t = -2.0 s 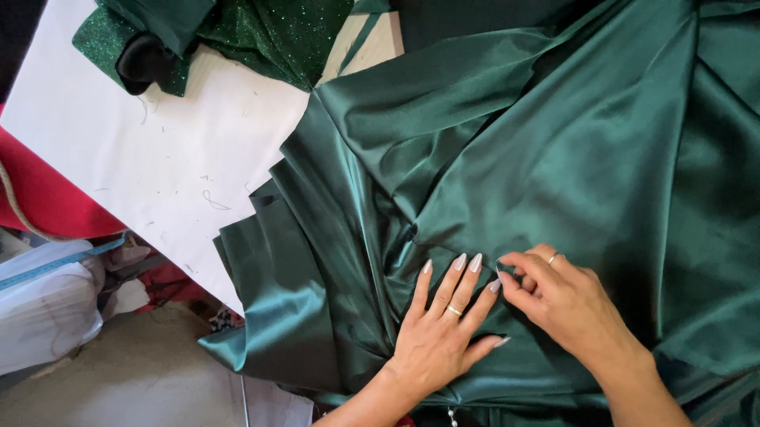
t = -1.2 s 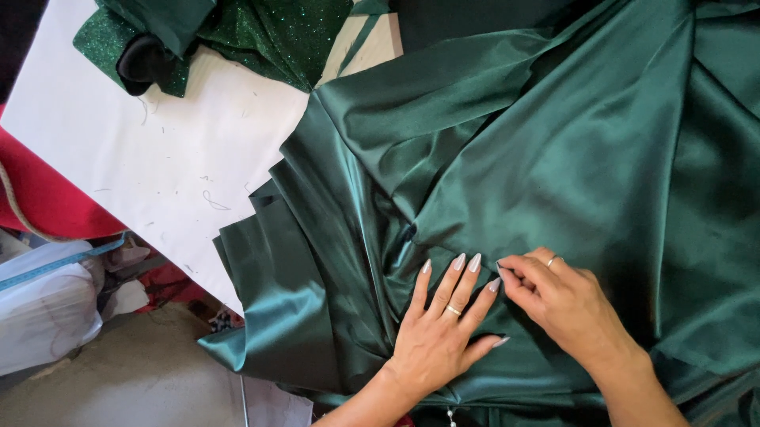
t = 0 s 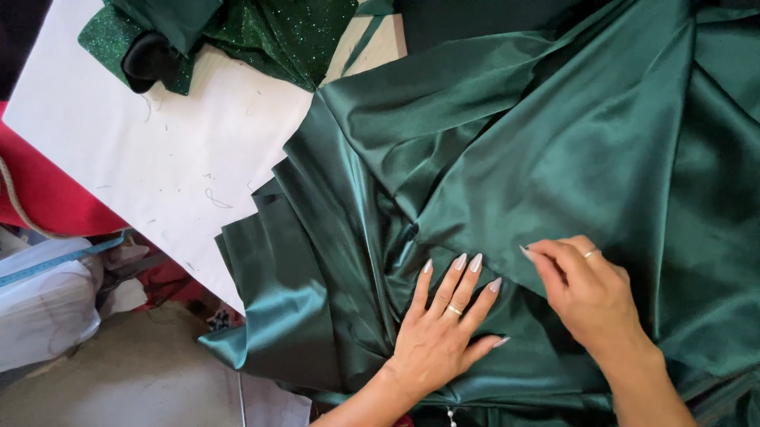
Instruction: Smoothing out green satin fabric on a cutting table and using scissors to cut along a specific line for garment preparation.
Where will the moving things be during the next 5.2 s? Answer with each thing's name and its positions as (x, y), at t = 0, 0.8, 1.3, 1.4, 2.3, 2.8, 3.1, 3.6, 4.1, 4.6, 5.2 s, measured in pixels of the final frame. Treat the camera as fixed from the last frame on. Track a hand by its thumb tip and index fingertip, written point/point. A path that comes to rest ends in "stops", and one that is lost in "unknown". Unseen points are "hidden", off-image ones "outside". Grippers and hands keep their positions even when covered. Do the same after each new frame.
left hand: (508, 337)/(498, 282) (480, 295)/(481, 258) (449, 258)/(451, 249) (444, 259)/(456, 228) (457, 281)/(437, 289) (475, 299)/(482, 263) (496, 292)/(493, 280) (501, 282)/(493, 278) (502, 274)/(493, 276) (502, 272)/(491, 278) (512, 388)/(508, 332)
right hand: (527, 255)/(535, 250) (519, 293)/(539, 270) (512, 301)/(527, 279) (512, 301)/(525, 281) (478, 300)/(517, 257) (500, 294)/(514, 294) (501, 291)/(524, 293) (508, 300)/(519, 282) (508, 291)/(515, 288) (513, 292)/(520, 298) (602, 247)/(710, 209)

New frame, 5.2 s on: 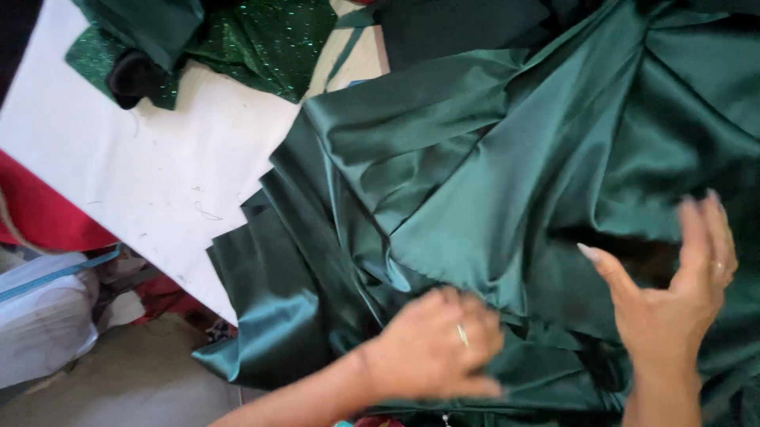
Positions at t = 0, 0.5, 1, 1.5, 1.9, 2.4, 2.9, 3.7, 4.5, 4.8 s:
green satin garment: (517, 219) (516, 226) (561, 266) (595, 254) (588, 241) (598, 234) (600, 227) (600, 229) (590, 220) (588, 220)
left hand: (501, 392)/(497, 336) (501, 412)/(497, 417) (528, 367)/(516, 356) (513, 299)/(472, 224) (492, 247)/(443, 172) (475, 224)/(421, 154) (553, 354)/(545, 279) (496, 271)/(468, 199) (541, 350)/(516, 283) (528, 345)/(509, 283)

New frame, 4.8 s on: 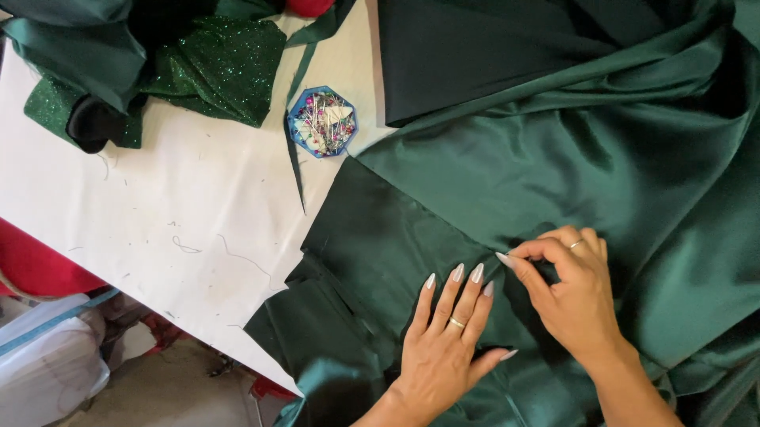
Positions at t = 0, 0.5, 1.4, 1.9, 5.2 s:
green satin garment: (564, 213) (564, 214) (648, 273) (666, 290) (663, 278)
left hand: (517, 349)/(491, 287) (516, 350)/(491, 286) (524, 320)/(503, 246) (574, 378)/(569, 311) (481, 369)/(474, 344)
right hand: (513, 256)/(519, 257) (553, 230)/(563, 237) outside/(634, 426) outside unknown

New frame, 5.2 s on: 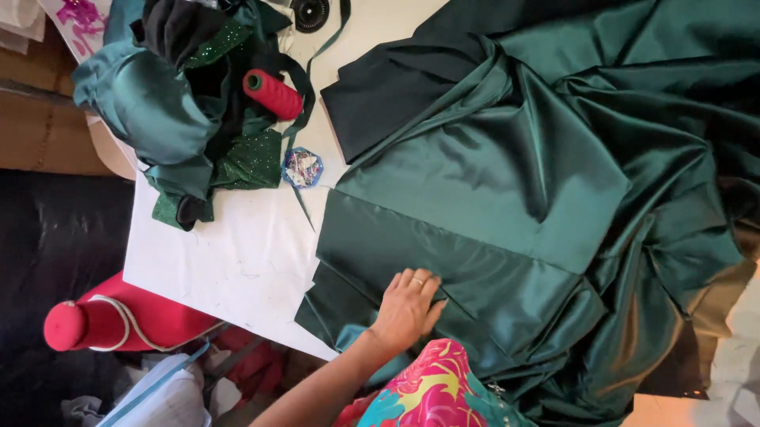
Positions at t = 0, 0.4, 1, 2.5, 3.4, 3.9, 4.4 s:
green satin garment: (552, 211) (530, 215) stops
blue thread snips: hidden hidden (530, 301) (457, 229) (609, 353) outside outside
left hand: (445, 303)/(436, 288) (436, 285)/(426, 284) (430, 225)/(433, 219) (433, 225)/(433, 221) (273, 213)/(276, 205) (185, 293)/(175, 295) (197, 285)/(214, 290)

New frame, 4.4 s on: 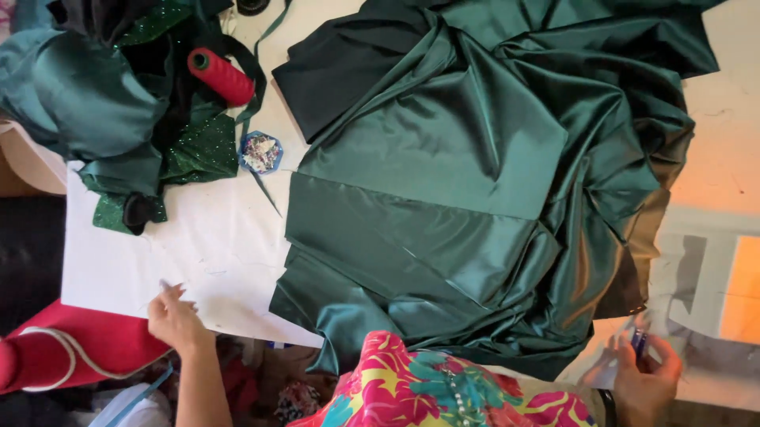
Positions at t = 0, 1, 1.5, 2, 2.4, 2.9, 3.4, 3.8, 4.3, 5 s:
blue thread snips: (639, 340) (612, 332) stops
left hand: (163, 283)/(182, 287) (530, 280)/(527, 232) (529, 276)/(527, 232) (528, 276)/(526, 233) (529, 276)/(526, 233) (528, 276)/(527, 233) (528, 276)/(527, 233) (529, 277)/(528, 233) (531, 276)/(529, 232) (528, 282)/(523, 224)
right hand: (627, 337)/(651, 338) (532, 204)/(529, 189) (529, 205)/(528, 190) (528, 208)/(527, 193) (531, 207)/(530, 193) (533, 204)/(530, 192) (532, 211)/(532, 191) (533, 206)/(529, 192) (535, 201)/(535, 190) (528, 236)/(532, 208)

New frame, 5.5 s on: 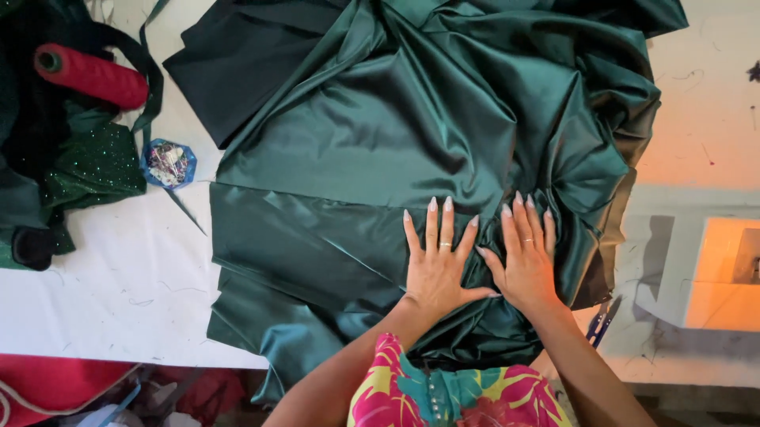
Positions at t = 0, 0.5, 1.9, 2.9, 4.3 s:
green satin garment: (442, 178) (446, 177) (405, 185) (379, 204) hidden
left hand: (493, 292)/(477, 213) (400, 225)/(341, 172) (449, 48)/(447, 61) (291, 127)/(300, 117) unknown
right hand: (479, 247)/(502, 208) (486, 246)/(495, 213) (556, 294)/(556, 278) (527, 280)/(524, 278) outside

